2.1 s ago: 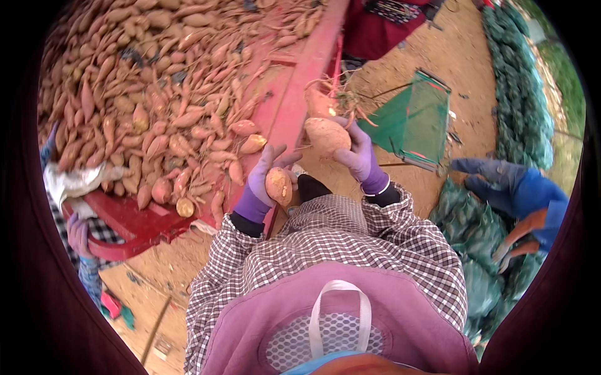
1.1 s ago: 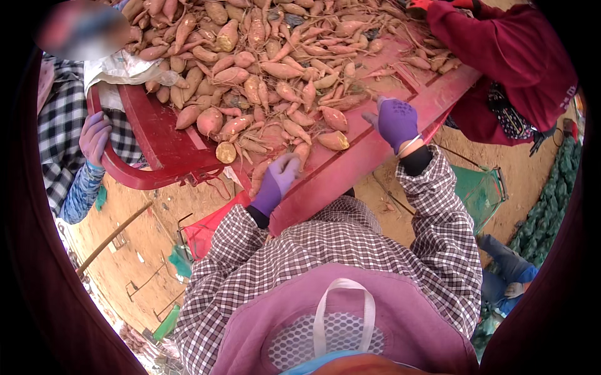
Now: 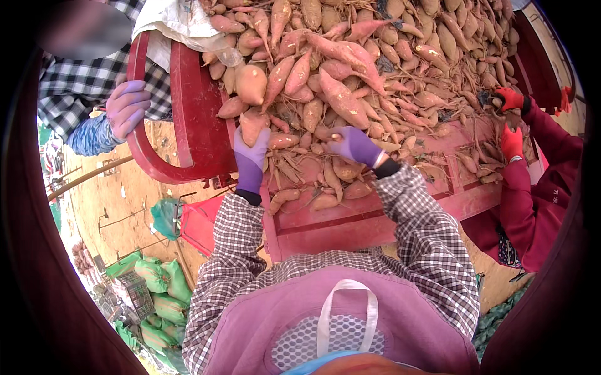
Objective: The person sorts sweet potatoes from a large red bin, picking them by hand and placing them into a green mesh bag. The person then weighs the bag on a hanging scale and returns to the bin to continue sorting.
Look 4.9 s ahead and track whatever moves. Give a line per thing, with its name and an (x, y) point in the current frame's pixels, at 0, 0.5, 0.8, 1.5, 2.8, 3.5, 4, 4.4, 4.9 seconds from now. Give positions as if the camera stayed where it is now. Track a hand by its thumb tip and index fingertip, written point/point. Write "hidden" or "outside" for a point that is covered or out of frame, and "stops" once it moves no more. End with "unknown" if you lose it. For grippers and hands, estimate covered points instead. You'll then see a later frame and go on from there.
pink oval sweet potato: (327, 134) (345, 143) (359, 149) (307, 189) hidden hidden hidden hidden hidden
large long sweet potato: (343, 98) (327, 101) (348, 112) (296, 148) hidden hidden hidden hidden hidden
handful of sweet potatoes: (254, 125) (251, 107) (272, 99) (262, 135) (400, 298) hidden hidden hidden hidden
tapered sweet potato: hidden hidden hidden hidden hidden hidden (366, 146) (354, 171) (338, 204)
oblong pink sweet potato: hidden hidden hidden hidden hidden hidden hidden (296, 140) (300, 209)
left hand: (264, 128)/(255, 124) (274, 97)/(274, 87) (271, 95)/(271, 89) (265, 134)/(274, 126) (406, 286)/(416, 294) (220, 226)/(211, 218) (306, 80)/(290, 91) (288, 123)/(297, 120) (288, 189)/(316, 188)
right hand: (331, 144)/(328, 135) (338, 125)/(348, 109) (352, 117)/(337, 116) (290, 165)/(289, 148) (428, 279)/(432, 265) (318, 146)/(320, 120) (347, 156)/(365, 128) (283, 119)/(300, 93) (354, 178)/(318, 183)

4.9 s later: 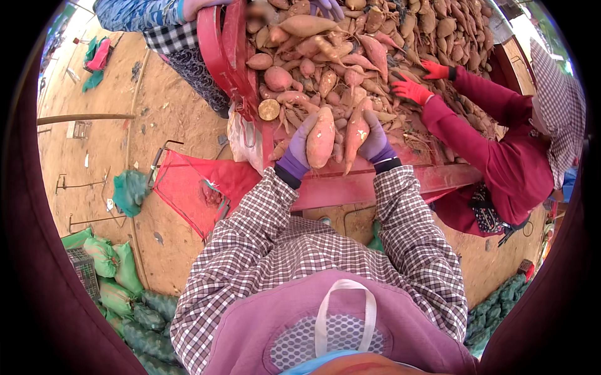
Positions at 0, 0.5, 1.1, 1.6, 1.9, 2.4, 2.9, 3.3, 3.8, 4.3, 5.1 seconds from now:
tapered sweet potato: (356, 134) (313, 200) hidden hidden hidden hidden hidden hidden hidden hidden hidden
oblong pink sweet potato: (320, 137) (323, 204) hidden hidden hidden hidden hidden hidden hidden hidden hidden
large tan sweet potato: hidden hidden hidden (292, 63) (302, 64) (321, 16) (388, 81) (438, 271) hidden hidden hidden
large reddish sweet potato: hidden hidden hidden hidden hidden (354, 29) (385, 56) (431, 248) hidden hidden hidden
scuffed pointed sweet potato: hidden hidden hidden hidden hidden hidden hidden hidden hidden (320, 21) (296, 58)
bunch of long pink sweet potatoes: hidden hidden hidden hidden hidden hidden hidden hidden hidden (335, 39) (328, 54)
left hand: (314, 115)/(340, 117) (299, 168)/(318, 163) (278, 165)/(289, 160) (303, 113)/(290, 95) (297, 72)/(297, 53) (315, 13)/(324, 18) (386, 90)/(374, 66) (431, 279)/(433, 256) (397, 184)/(391, 165) (311, 51)/(293, 37) (292, 22)/(309, 26)
right hand: (373, 111)/(341, 114) (300, 175)/(278, 192) (292, 139)/(281, 126) (379, 105)/(377, 104) (365, 65)/(377, 50) (354, 18)/(352, 20) (405, 90)/(388, 70) (430, 278)/(431, 258) (441, 235)/(434, 226) (339, 73)/(352, 62) (341, 31)/(337, 24)

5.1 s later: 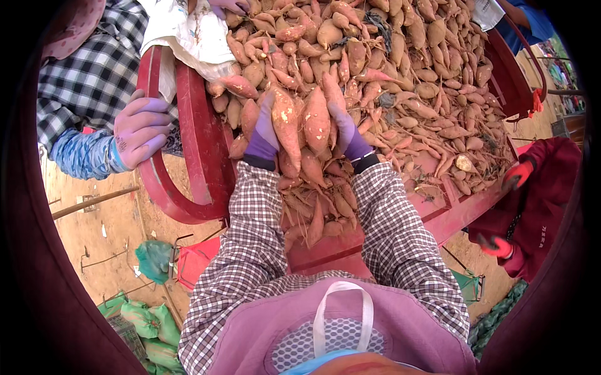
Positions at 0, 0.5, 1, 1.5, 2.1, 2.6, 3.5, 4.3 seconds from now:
scuffed pointed sweet potato: (285, 127) (395, 269) (454, 320) hidden hidden hidden hidden hidden
bunch of long pink sweet potatoes: (320, 117) (420, 262) (462, 322) (457, 323) (463, 314) (366, 245) (323, 184) (217, 290)
left hand: (268, 91)/(289, 88) (420, 269)/(429, 263) (474, 313)/(472, 314) (478, 308)/(474, 300) (469, 305)/(463, 301) (378, 266)/(387, 251) (306, 213)/(312, 197) (198, 290)/(207, 278)
right hand: (330, 97)/(322, 79) (443, 282)/(440, 252) (468, 333)/(473, 322) (466, 337)/(467, 320) (467, 324)/(474, 309) (394, 282)/(396, 256) (322, 201)/(323, 167) (360, 157)/(375, 135)

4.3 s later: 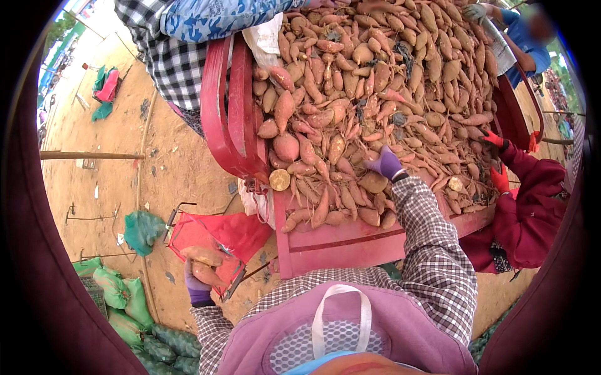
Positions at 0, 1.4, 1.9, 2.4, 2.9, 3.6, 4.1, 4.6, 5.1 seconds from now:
curved sweet potato: hidden hidden hidden (348, 143) (203, 14) (363, 168) (286, 279) hidden hidden
plump orange-pink sweet potato: hidden (285, 106) (287, 121) (289, 134) (287, 131) (229, 285) hidden hidden hidden
left hand: (188, 259)/(200, 250) (305, 142)/(286, 129) (301, 131)/(280, 119) (301, 136)/(277, 122) (301, 131)/(276, 120) (231, 279)/(228, 250) (267, 283)/(270, 267) (279, 243)/(262, 228) (304, 145)/(287, 131)
right hand: (365, 162)/(381, 147) (339, 120)/(332, 101) (334, 151)/(341, 126) (356, 138)/(344, 130) outside/(190, 14) (387, 153)/(361, 168) (296, 285)/(285, 271) (313, 137)/(318, 124) (299, 59)/(307, 56)

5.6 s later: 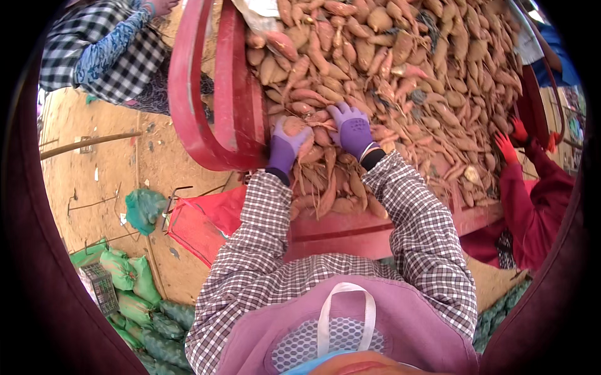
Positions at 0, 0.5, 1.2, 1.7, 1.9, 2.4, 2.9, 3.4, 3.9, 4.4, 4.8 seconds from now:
large round pink sweet potato: (297, 133) (321, 203) (411, 299) (432, 321) hidden hidden hidden hidden hidden hidden hidden
small scuffed pink sweet potato: hidden (388, 215) (407, 311) hidden hidden hidden hidden hidden hidden hidden hidden
tan pointed sweet potato: hidden hidden hidden hidden hidden hidden (396, 195) (437, 308) hidden hidden hidden
round tan sweet potato: hidden (387, 153) (387, 153) (387, 153) (387, 153) (388, 146) (428, 207) (422, 315) hidden hidden hidden
left hand: (308, 130)/(296, 120) (295, 192)/(325, 180) (421, 287)/(425, 296) (435, 307)/(433, 293) (394, 235)/(389, 217) (362, 139)/(348, 122) (399, 198)/(396, 176) (442, 313)/(442, 304) (382, 186)/(367, 168) (337, 169)/(333, 156) (299, 155)/(284, 142)
right hand: (333, 125)/(334, 110) (403, 190)/(383, 191) (423, 301)/(416, 302) (411, 319)/(408, 318) (425, 293)/(430, 288) (379, 156)/(394, 134) (452, 208)/(422, 183) (438, 320)/(434, 303) (441, 261)/(439, 254) (335, 145)/(336, 128) (372, 146)/(374, 138)

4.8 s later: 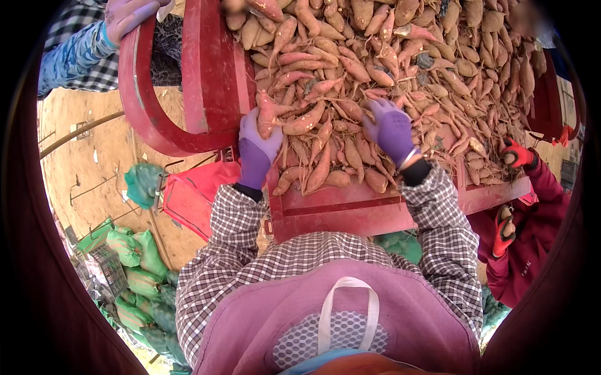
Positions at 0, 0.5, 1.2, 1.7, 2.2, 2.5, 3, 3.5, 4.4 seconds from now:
pair of scuffed sweet potatoes: (268, 114) (275, 84) (322, 107) (344, 155) (401, 236) (323, 234) (190, 225) hidden hidden
speckled slender sweet potato: hidden (340, 121) (392, 110) (430, 196) (429, 255) (374, 257) (194, 219) hidden hidden
small pink sweet potatoes: hidden hidden hidden hidden hidden hidden hidden (357, 143) (324, 106)
left hand: (282, 126)/(266, 113) (290, 95)/(274, 92) (336, 102)/(330, 101) (350, 189)/(380, 136) (424, 258)/(436, 254) (349, 254)/(357, 231) (179, 245)/(178, 235) (374, 161)/(369, 137) (329, 125)/(324, 113)
right hand: (366, 113)/(367, 104) (334, 144)/(335, 110) (396, 107)/(378, 96) (459, 190)/(443, 177) (449, 254)/(443, 238) (385, 252)/(383, 236) (318, 179)/(306, 169) (392, 162)/(380, 130) (335, 131)/(340, 122)

